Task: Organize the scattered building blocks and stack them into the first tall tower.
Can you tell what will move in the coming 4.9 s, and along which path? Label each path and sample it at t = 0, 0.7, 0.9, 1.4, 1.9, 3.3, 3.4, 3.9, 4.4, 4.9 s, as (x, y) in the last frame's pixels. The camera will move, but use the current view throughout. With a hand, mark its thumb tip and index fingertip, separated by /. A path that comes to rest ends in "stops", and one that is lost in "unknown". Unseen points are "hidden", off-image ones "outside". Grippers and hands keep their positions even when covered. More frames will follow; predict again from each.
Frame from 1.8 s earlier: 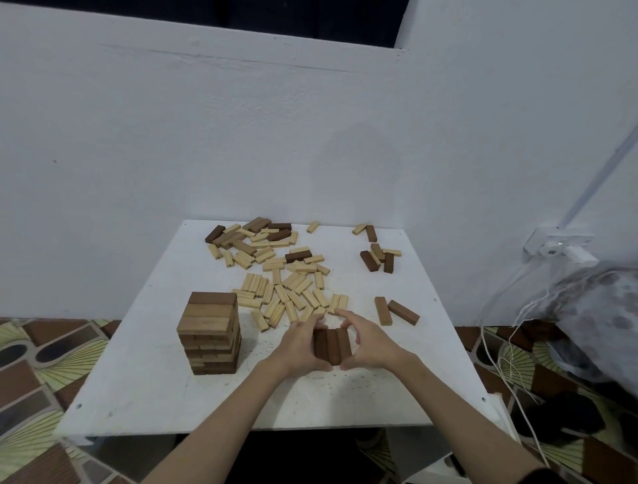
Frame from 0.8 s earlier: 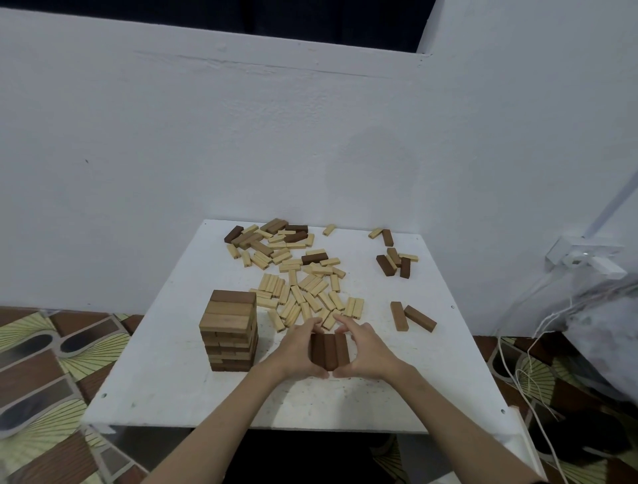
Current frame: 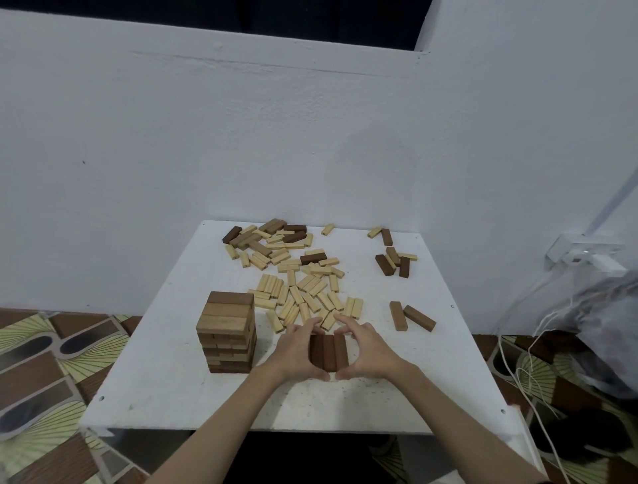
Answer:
row of three brown wooden blocks: (329, 352) (328, 351) (331, 347) (347, 315) (321, 295) (225, 304) stops
left hand: (333, 375)/(322, 315) (333, 373)/(322, 313) (337, 368)/(323, 307) (350, 338)/(342, 275) (322, 320)/(320, 250) (221, 328)/(226, 261) (222, 329)/(227, 263) (221, 337)/(228, 258) (225, 333)/(232, 258) (195, 257)/(183, 258)
right hand: (335, 376)/(333, 313) (331, 373)/(329, 316) (333, 369)/(330, 311) (349, 336)/(348, 274) (321, 319)/(322, 250) (216, 327)/(227, 256) (217, 327)/(228, 257) (219, 338)/(228, 254) (218, 333)/(223, 255) (243, 273)/(275, 236)

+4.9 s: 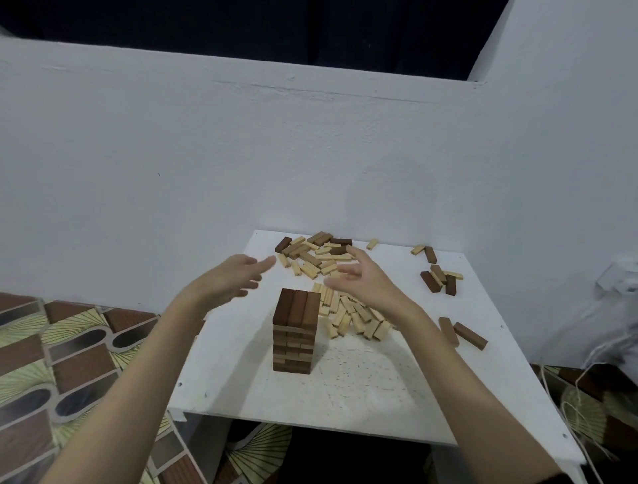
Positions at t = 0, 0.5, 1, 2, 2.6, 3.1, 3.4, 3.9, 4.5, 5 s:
light brown wooden block: (449, 331) (449, 331) (449, 331) (449, 331) (449, 331) (449, 331) (449, 331) (435, 330) (420, 337) (418, 341)
medium brown wooden block: (471, 335) (471, 335) (471, 335) (471, 335) (471, 335) (471, 335) (465, 333) (444, 332) (428, 339) (427, 343)
left hand: (278, 260)/(259, 261) (282, 256)/(273, 288) (291, 324)/(281, 260) (289, 335)/(293, 261) (330, 304)/(323, 248) (412, 330)/(414, 308) (413, 345)/(417, 332) (448, 356)/(440, 322) (437, 352)/(432, 313) (435, 358)/(429, 323)
right hand: (321, 277)/(344, 246) (335, 260)/(331, 285) (293, 331)/(324, 252) (285, 332)/(297, 254) (336, 329)/(347, 252) (433, 338)/(430, 324) (453, 333)/(470, 323) (437, 329)/(454, 315) (442, 297)/(437, 278) (435, 304)/(439, 287)

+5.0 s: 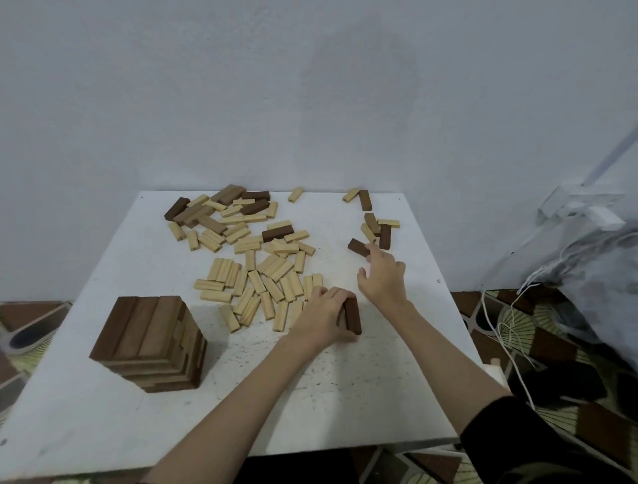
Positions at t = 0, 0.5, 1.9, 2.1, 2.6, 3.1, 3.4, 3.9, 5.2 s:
light brown wooden block: (341, 317) (335, 323) (310, 349) (312, 350) (316, 355) (311, 356) (311, 355) (309, 353) (307, 350)
medium brown wooden block: (353, 315) (348, 323) (325, 345) (325, 348) (326, 348) (310, 342) (310, 341) (308, 339) (306, 336)
dark brown wooden block: (360, 248) (355, 258) (339, 339) (338, 340) (336, 339) (308, 328) (306, 328) (307, 326) (305, 323)
left hand: (359, 335)/(354, 293) (353, 344)/(346, 293) (307, 343)/(316, 307) (303, 351)/(327, 312) (312, 354)/(323, 314) (298, 368)/(292, 310) (288, 342)/(282, 328) (289, 356)/(286, 325) (288, 352)/(280, 324)
right hand: (364, 266)/(369, 244) (364, 263)/(356, 246) (317, 363)/(361, 308) (298, 372)/(358, 314) (310, 371)/(351, 306) (329, 365)/(313, 301) (338, 339)/(345, 315) (332, 345)/(335, 320) (329, 346)/(332, 322)

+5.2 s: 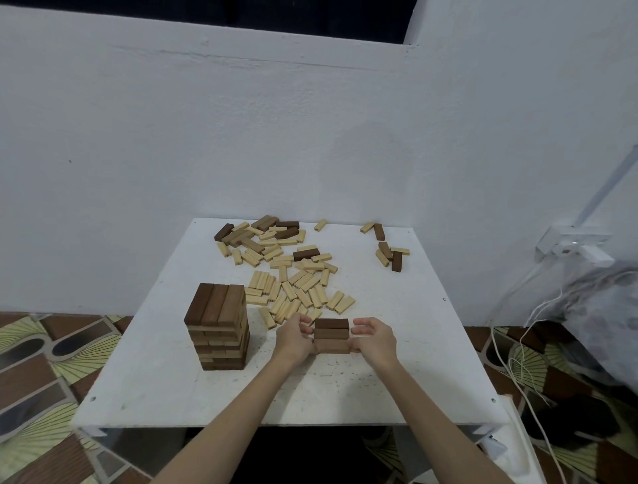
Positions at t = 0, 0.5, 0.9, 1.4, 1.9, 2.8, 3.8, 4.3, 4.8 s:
light brown wooden block: (332, 346) (333, 345) (333, 346) (333, 345) (333, 346) (333, 345) (333, 346) (339, 327) (327, 303)
medium brown wooden block: (331, 334) (332, 333) (333, 334) (332, 333) (332, 333) (332, 333) (333, 333) (339, 314) (327, 288)
dark brown wooden block: (331, 323) (331, 323) (333, 323) (332, 322) (332, 323) (333, 323) (333, 322) (339, 304) (328, 277)
left hand: (316, 347)/(309, 325) (319, 345)/(311, 323) (319, 344)/(312, 322) (318, 343)/(311, 321) (319, 342)/(312, 321) (317, 342)/(311, 321) (317, 341)/(312, 319) (324, 323)/(318, 298) (310, 298)/(305, 267)
right hand: (350, 345)/(353, 325) (350, 344)/(352, 326) (352, 343)/(354, 326) (350, 342)/(353, 326) (350, 339)/(352, 325) (348, 341)/(352, 325) (350, 342)/(352, 326) (357, 323)/(361, 307) (348, 298)/(353, 280)

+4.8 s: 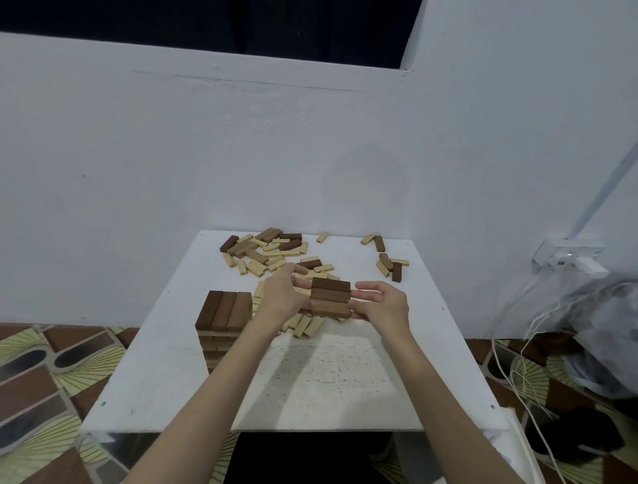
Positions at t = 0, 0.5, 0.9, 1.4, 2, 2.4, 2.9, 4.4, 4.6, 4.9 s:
light brown wooden block: (330, 309) (276, 292) (234, 303) (223, 315) (222, 315) (225, 315) (231, 314) (223, 314) stops
medium brown wooden block: (330, 295) (276, 279) (235, 290) (226, 301) (225, 302) (227, 302) (235, 302) (227, 301) stops
dark brown wooden block: (331, 284) (278, 267) (237, 278) (227, 290) (226, 291) (229, 290) (236, 291) (229, 290) stops
left hand: (313, 305)/(309, 275) (256, 292)/(254, 259) (211, 305)/(210, 268) (201, 316)/(202, 279) (201, 295)/(195, 255) (210, 343)/(229, 260) (221, 346)/(238, 264) (212, 340)/(229, 262) (206, 332)/(213, 254) (177, 247)/(201, 248)
right hand: (350, 305)/(355, 287) (295, 287)/(303, 270) (254, 299)/(262, 280) (244, 308)/(252, 290) (269, 290)/(262, 265) (225, 344)/(233, 244) (228, 343)/(232, 248) (217, 339)/(224, 249) (223, 331)/(244, 241) (248, 250)/(271, 242)

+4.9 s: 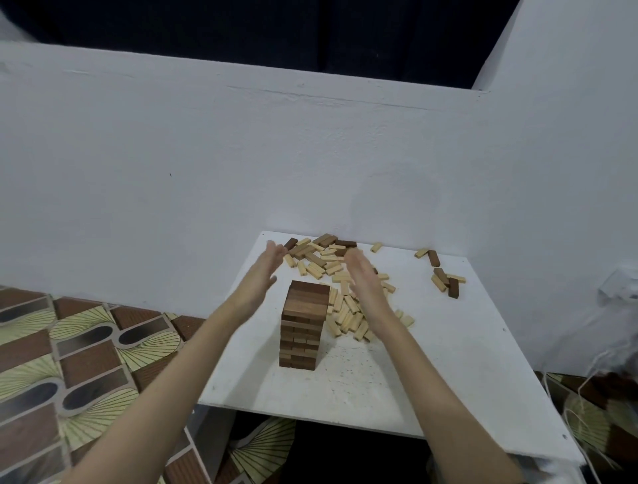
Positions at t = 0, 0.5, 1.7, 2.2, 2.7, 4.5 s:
left hand: (275, 243)/(287, 246) (268, 271)/(287, 269) (295, 312)/(281, 275) (301, 336)/(295, 274) (304, 329)/(297, 272) (289, 279)/(292, 273)
right hand: (343, 251)/(351, 246) (338, 288)/(335, 275) (311, 317)/(353, 276) (308, 332)/(337, 274) (305, 331)/(331, 274) (327, 289)/(330, 278)

